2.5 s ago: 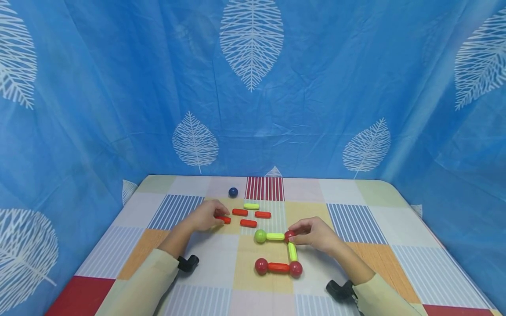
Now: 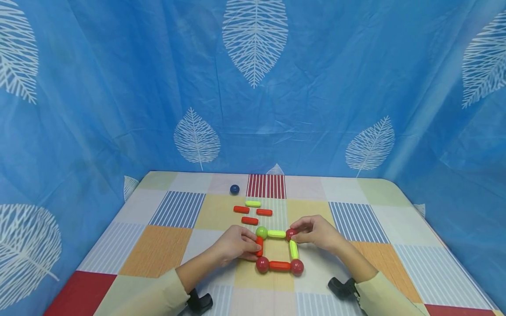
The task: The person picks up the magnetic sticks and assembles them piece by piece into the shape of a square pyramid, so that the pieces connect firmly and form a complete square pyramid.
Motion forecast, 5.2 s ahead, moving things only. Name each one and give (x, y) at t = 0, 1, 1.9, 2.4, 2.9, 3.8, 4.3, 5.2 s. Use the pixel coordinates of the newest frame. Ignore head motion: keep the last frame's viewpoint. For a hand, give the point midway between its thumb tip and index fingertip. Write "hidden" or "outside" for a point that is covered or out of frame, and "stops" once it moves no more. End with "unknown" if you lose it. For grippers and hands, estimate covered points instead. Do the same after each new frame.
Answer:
red magnetic stick: (250, 220) (250, 220) (250, 220) (252, 222) (252, 222) (250, 223) (254, 228) (267, 250)
left hand: (262, 247) (263, 248) (253, 219) (255, 223) (256, 225) (253, 226) (258, 232) (271, 252)

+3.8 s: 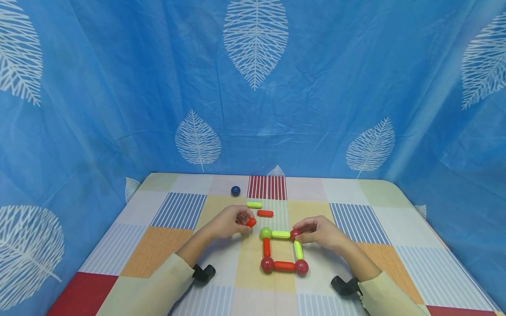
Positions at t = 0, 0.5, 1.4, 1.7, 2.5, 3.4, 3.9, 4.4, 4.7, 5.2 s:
magnetic ball-and-stick frame: (283, 250) (283, 250) (283, 250) (283, 250) (283, 249) (278, 242) stops
red magnetic stick: (251, 224) (255, 229) (268, 251) (268, 253) (268, 254) (272, 255) (277, 251) (278, 253) stops
left hand: (254, 227) (259, 233) (272, 253) (272, 256) (265, 230) (263, 237) (259, 239) (258, 241) (256, 232) (247, 213)
right hand: (297, 236) (297, 236) (296, 235) (296, 235) (300, 252) (298, 251) (296, 240) (297, 242) stops

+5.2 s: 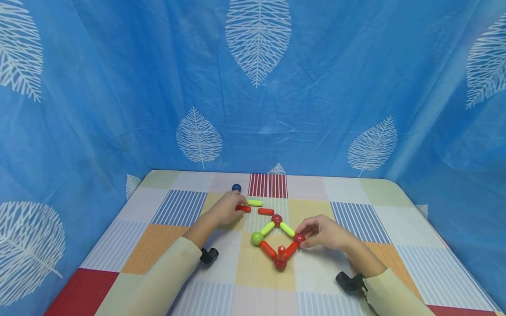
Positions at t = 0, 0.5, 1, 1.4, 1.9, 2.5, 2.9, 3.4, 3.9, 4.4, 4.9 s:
red magnetic stick: (268, 249) (269, 250) (269, 250) (269, 250) (269, 250) (269, 250) (269, 250) (269, 250) (269, 250) (279, 256) (279, 257)
red magnetic stick: (281, 253) (283, 253) (283, 253) (283, 253) (283, 253) (283, 253) (283, 253) (283, 253) (283, 253) (298, 250) (298, 250)
red magnetic stick: (244, 208) (244, 209) (245, 211) (247, 212) (251, 216) (255, 224) (259, 231) (258, 229) (258, 231) (264, 248) (264, 248)
left hand: (248, 211) (247, 212) (248, 213) (250, 215) (254, 219) (259, 225) (262, 232) (262, 232) (259, 240) (260, 251) (265, 225)
right hand: (301, 243) (301, 241) (301, 241) (301, 241) (301, 241) (301, 241) (301, 241) (301, 241) (301, 241) (297, 230) (302, 260)

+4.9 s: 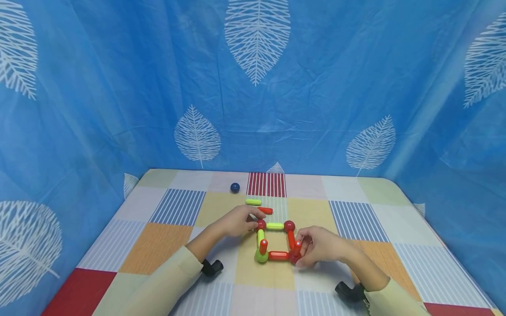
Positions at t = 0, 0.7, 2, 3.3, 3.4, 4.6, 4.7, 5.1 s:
red magnetic stick: (278, 255) (289, 251) stops
red magnetic stick: (297, 249) (302, 234) stops
red magnetic stick: (263, 247) (278, 253) stops
left hand: (264, 224) (259, 239) (264, 213) (268, 215) (268, 215) (264, 215) stops
right hand: (301, 259) (301, 245) stops

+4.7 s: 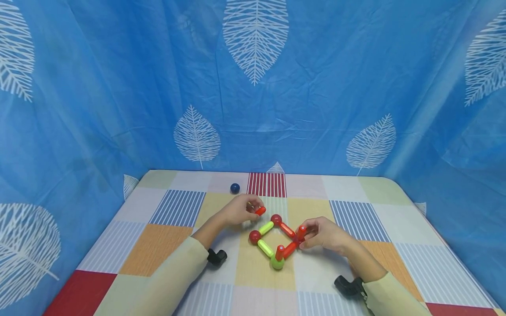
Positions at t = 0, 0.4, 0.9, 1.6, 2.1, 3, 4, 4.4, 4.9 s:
red magnetic stick: (290, 249) (290, 249) (290, 249) (290, 249) (290, 249) (291, 238) (286, 229) (283, 225) (283, 225)
red magnetic stick: (301, 232) (301, 232) (301, 232) (301, 232) (301, 232) (290, 217) (280, 210) (274, 207) (274, 206)
red magnetic stick: (279, 253) (279, 253) (279, 253) (279, 253) (279, 253) (297, 246) (297, 233) (296, 225) (296, 225)
red magnetic stick: (260, 211) (257, 211) (254, 214) (256, 227) (254, 228) (262, 248) (270, 250) (274, 246) (274, 246)
left hand: (264, 215) (261, 215) (258, 216) (259, 229) (257, 230) (260, 255) (258, 233) stops
right hand: (300, 244) (300, 244) (300, 243) (299, 243) (299, 243) (296, 229) (298, 245) (296, 237) (296, 237)

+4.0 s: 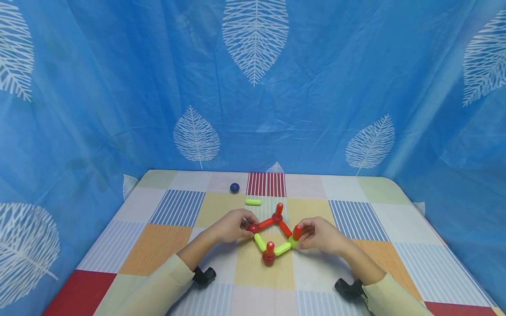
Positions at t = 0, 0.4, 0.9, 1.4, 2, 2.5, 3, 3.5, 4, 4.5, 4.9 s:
yellow-green magnetic stick: (253, 202) (253, 202) (253, 202) (253, 202) (253, 202) (255, 202) (255, 203) (255, 202) (254, 202) (254, 206) (251, 214)
left hand: (257, 232) (256, 232) (255, 232) (255, 232) (253, 202) (260, 201) (260, 205) (259, 205) (259, 206) (257, 209) (254, 214)

